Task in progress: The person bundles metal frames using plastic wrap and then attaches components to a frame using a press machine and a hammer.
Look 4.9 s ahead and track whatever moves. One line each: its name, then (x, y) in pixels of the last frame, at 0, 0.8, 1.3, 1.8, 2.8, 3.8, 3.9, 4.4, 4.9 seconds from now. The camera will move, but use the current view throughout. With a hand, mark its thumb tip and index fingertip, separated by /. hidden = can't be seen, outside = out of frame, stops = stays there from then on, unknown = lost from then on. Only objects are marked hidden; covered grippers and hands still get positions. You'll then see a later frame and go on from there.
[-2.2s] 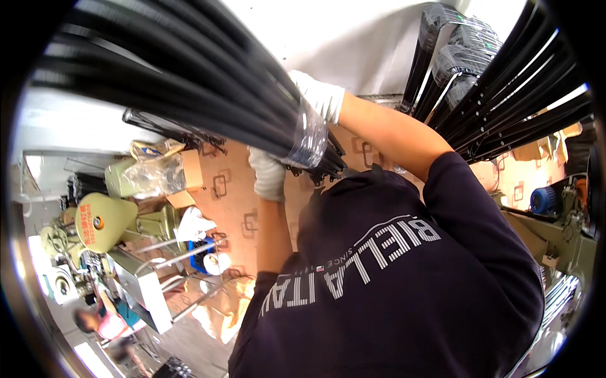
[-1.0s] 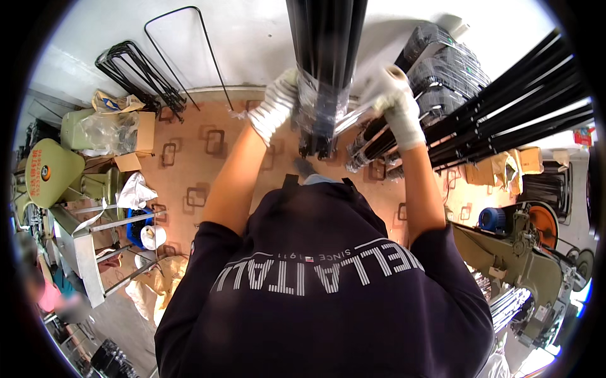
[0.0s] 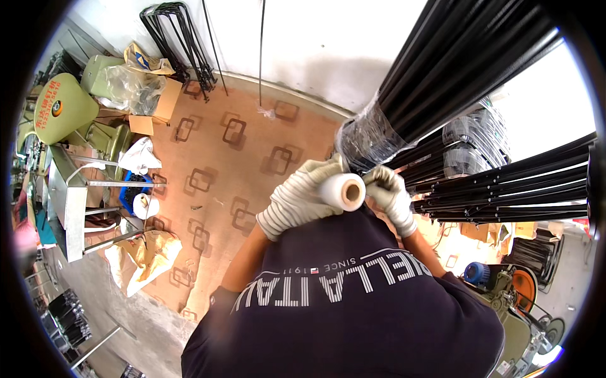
roll of clear plastic wrap: (343, 192) (405, 194) (344, 107) (324, 189) (411, 198) (319, 153) (333, 172) (370, 205) (386, 205)
left hand: (339, 212)/(341, 167) (353, 105)/(355, 98) (345, 117)/(330, 98) (322, 201)/(324, 170) (341, 140)/(346, 133) (321, 161)/(315, 134) (326, 182)/(325, 149) (357, 212)/(361, 177) (344, 171)/(347, 161)
right hand: (371, 187)/(367, 179) (413, 191)/(410, 172) (357, 109)/(353, 96) (371, 164)/(366, 153) (403, 208)/(409, 180) (381, 150)/(378, 138) (367, 182)/(364, 166) (350, 213)/(369, 191) (378, 211)/(384, 191)

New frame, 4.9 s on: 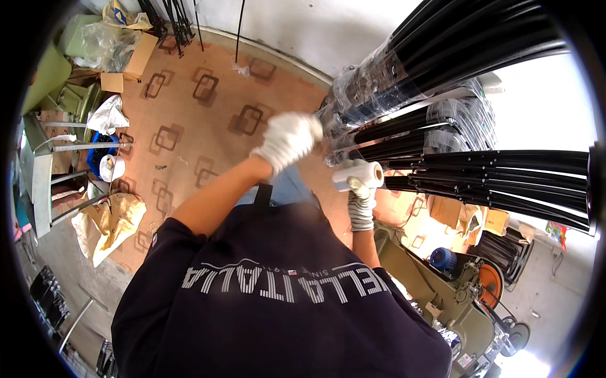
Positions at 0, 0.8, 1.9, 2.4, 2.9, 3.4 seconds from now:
roll of clear plastic wrap: (359, 176) (287, 84) (341, 188) (355, 81) (284, 66) (280, 137)
left hand: (315, 133)/(319, 122) (299, 87)/(276, 72) (319, 200)/(323, 174) (331, 144)/(339, 125) (269, 68)/(272, 58) (283, 137)/(284, 118)
right hand: (349, 181)/(358, 160) (358, 116)/(366, 105) (324, 198)/(338, 179) (354, 101)/(362, 89) (305, 69)/(306, 61) (315, 94)/(298, 103)

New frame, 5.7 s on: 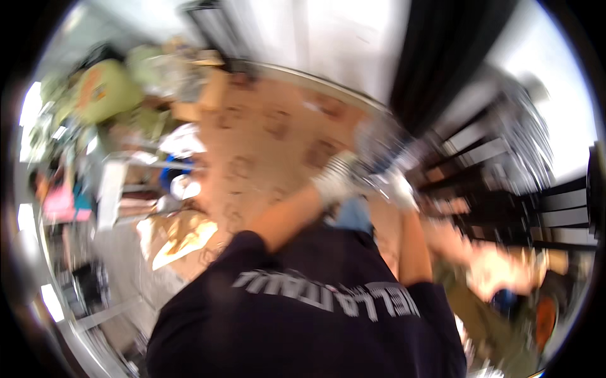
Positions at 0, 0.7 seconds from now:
right hand: (384, 177)/(383, 164) (396, 176)/(389, 172)

